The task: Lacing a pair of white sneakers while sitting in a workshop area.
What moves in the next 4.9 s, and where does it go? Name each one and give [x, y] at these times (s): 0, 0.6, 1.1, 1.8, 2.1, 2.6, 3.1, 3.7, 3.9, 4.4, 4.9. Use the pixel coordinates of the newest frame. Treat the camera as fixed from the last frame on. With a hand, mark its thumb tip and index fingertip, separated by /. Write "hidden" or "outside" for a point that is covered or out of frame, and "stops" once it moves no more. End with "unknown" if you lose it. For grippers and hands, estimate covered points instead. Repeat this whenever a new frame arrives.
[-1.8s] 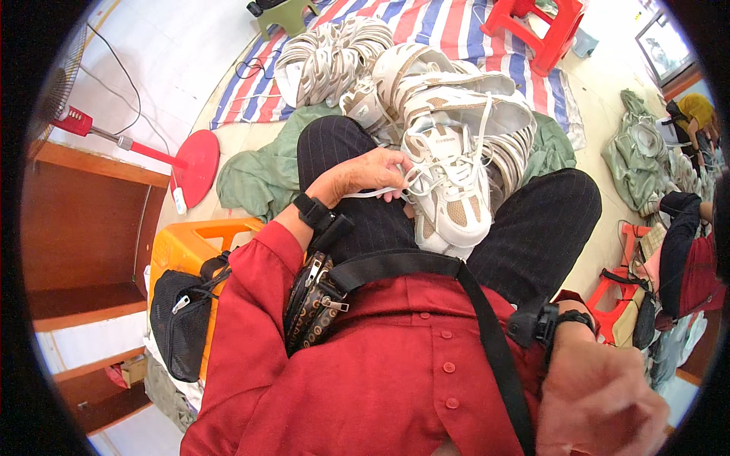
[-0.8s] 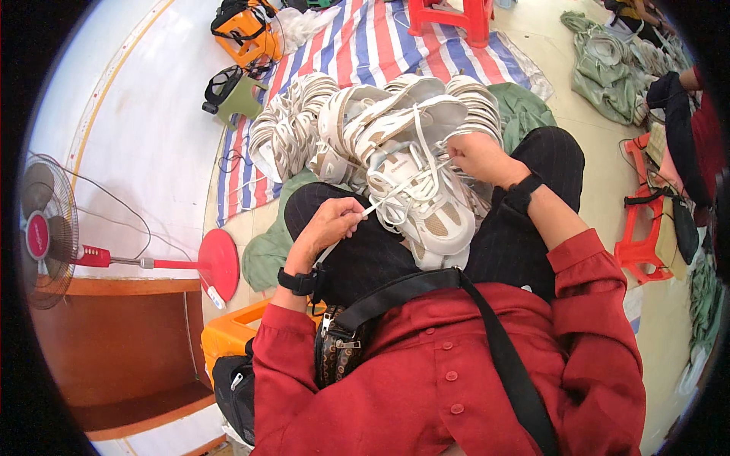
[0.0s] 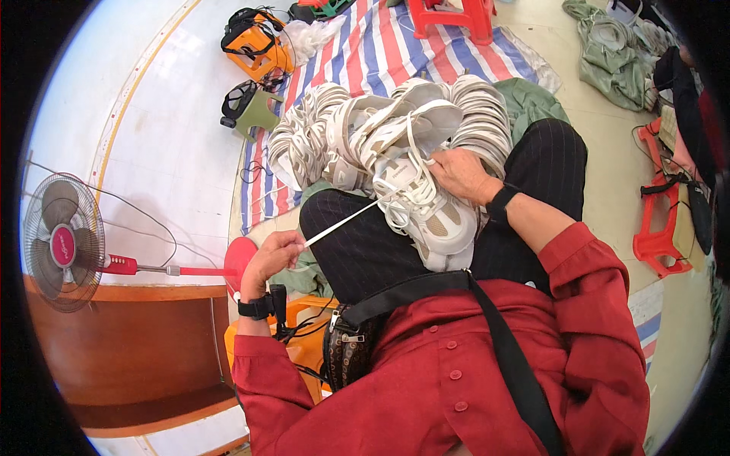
left hand: [303, 247]/[305, 253] [281, 247]/[279, 248] [266, 238]/[266, 237] [406, 209]/[400, 205] [395, 202]/[394, 200] [394, 197]/[398, 193] [396, 199]/[400, 182] [386, 189]/[393, 178] [384, 190]/[393, 179] [375, 195]/[368, 179] [364, 191]/[361, 187]
right hand: [434, 163]/[439, 167] [435, 169]/[438, 170] [428, 161]/[433, 176] [424, 201]/[422, 192] [427, 170]/[426, 166] [460, 134]/[452, 127] [511, 77]/[498, 70] [506, 20]/[504, 18] [498, 43]/[497, 43] [445, 164]/[437, 159] [426, 166]/[425, 161]

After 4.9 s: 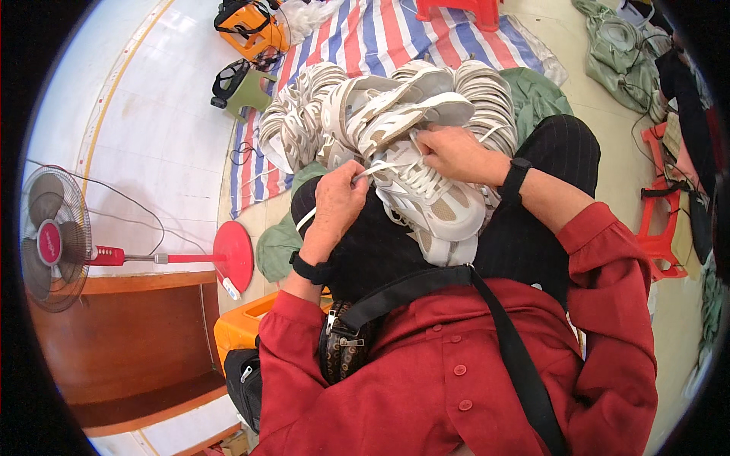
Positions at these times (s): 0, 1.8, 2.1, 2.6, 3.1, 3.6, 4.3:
left hand: [363, 179]/[359, 175] [294, 222]/[293, 217] [262, 221]/[261, 222] [207, 238]/[208, 244] [193, 251]/[196, 254] [247, 215]/[253, 202] [373, 169]/[377, 163]
right hand: [431, 154]/[429, 149] [505, 78]/[502, 74] [559, 54]/[552, 48] [636, 66]/[627, 59] [630, 60]/[617, 44] [434, 138]/[435, 138] [435, 144]/[433, 143]

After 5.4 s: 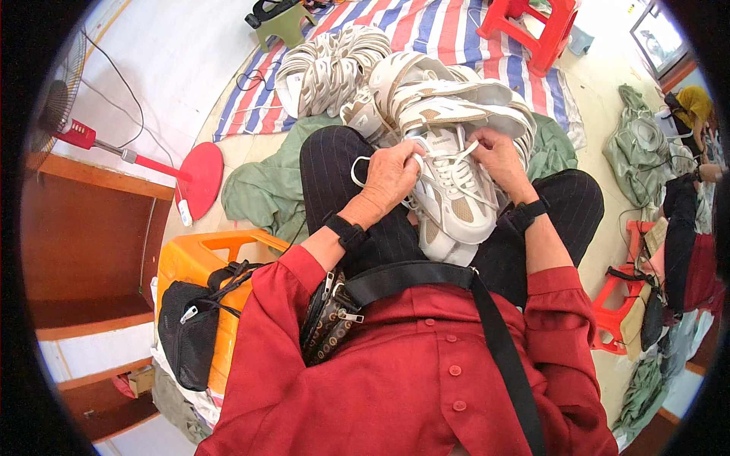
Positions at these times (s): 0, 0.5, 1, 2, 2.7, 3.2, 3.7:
white and beige sneaker upper: [454, 188] [457, 189] [455, 189] [461, 192] [460, 198] stops
white shoelace: [452, 168] [452, 169] [451, 169] [457, 172] [453, 178] [460, 186] [458, 185]
left hand: [409, 158]/[417, 152] [416, 159]/[422, 154] [420, 160]/[424, 154] [425, 153]/[429, 142] [421, 172]/[430, 158] [435, 161]/[426, 158] [434, 161]/[427, 162]
right hand: [471, 147]/[468, 144] [469, 146]/[467, 146] [468, 147]/[468, 147] [473, 133]/[463, 127] [470, 148]/[467, 146] [463, 152]/[465, 151] [459, 152]/[460, 150]

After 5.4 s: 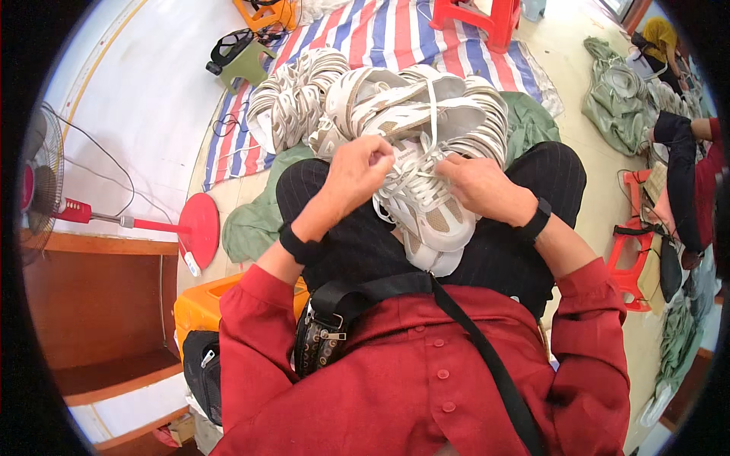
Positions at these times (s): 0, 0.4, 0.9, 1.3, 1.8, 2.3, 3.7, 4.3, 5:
left hand: [390, 162]/[386, 154] [408, 175]/[396, 165] [402, 163]/[398, 161] [392, 166]/[387, 163] [356, 184]/[353, 189] [347, 182]/[348, 183] [393, 167]/[397, 158] [398, 158]/[394, 155] [400, 173]/[403, 158]
right hand: [458, 183]/[445, 169] [450, 169]/[455, 168] [434, 138]/[434, 137] [448, 140]/[450, 144] [435, 150]/[439, 156] [434, 152]/[437, 154] [423, 156]/[416, 150] [431, 157]/[421, 154] [506, 79]/[495, 71]

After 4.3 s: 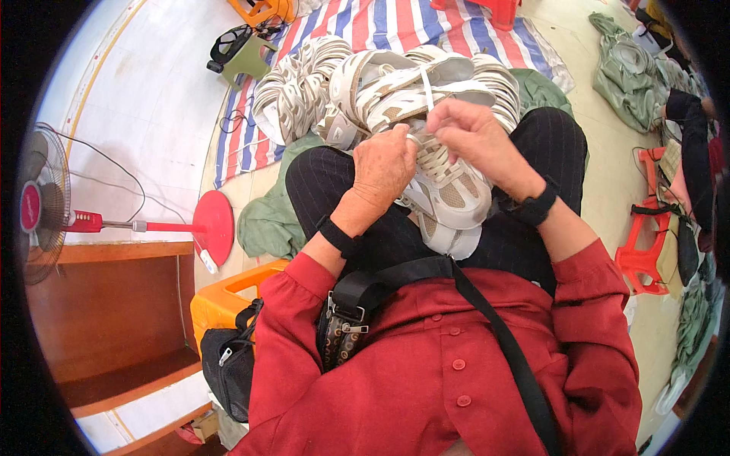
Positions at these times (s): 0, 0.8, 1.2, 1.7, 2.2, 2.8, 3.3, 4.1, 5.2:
white and beige sneaker upper: [445, 182] [452, 171] [454, 170] [449, 172] [443, 183] [442, 181] stops
left hand: [408, 140]/[403, 137] [411, 155]/[413, 140] [408, 154]/[411, 143] [407, 147]/[406, 139] [397, 150]/[395, 143] [398, 157]/[400, 140] [381, 153]/[387, 134] [400, 146]/[403, 138] [309, 153]/[309, 151]
right hand: [441, 136]/[431, 134] [513, 50]/[500, 43] [480, 5]/outside [456, 135]/[446, 126] [440, 130]/[435, 121] [442, 136]/[445, 129] [449, 130]/[445, 123] [440, 124]/[428, 115] [506, 83]/[505, 80]

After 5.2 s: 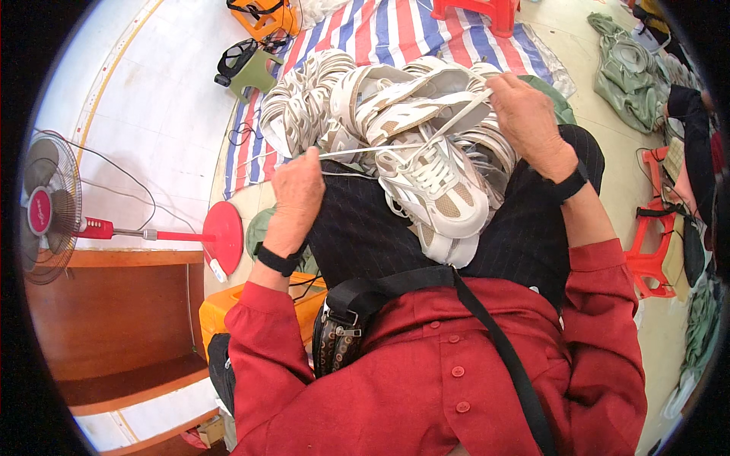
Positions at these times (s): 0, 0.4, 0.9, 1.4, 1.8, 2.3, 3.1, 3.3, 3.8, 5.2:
white shoelace: [429, 166] [429, 163] [429, 163] [429, 167] [426, 170] [426, 169] [429, 171] [427, 170] [429, 171] [411, 177]
left hand: [312, 166]/[312, 165] [254, 177]/[252, 180] [233, 192]/[233, 196] [237, 185]/[240, 182] [378, 153]/[381, 148] [380, 148]/[382, 145] [388, 162]/[388, 160] [374, 153]/[376, 151] [392, 162]/[392, 161] [389, 166]/[389, 165]
right hand: [498, 93]/[498, 90] [558, 82]/[558, 80] [587, 89]/[589, 91] [579, 108]/[571, 100] [437, 132]/[443, 130] [432, 128]/[437, 132] [428, 133]/[434, 132] [428, 132]/[434, 132] [431, 132]/[434, 132] [411, 169]/[405, 160]

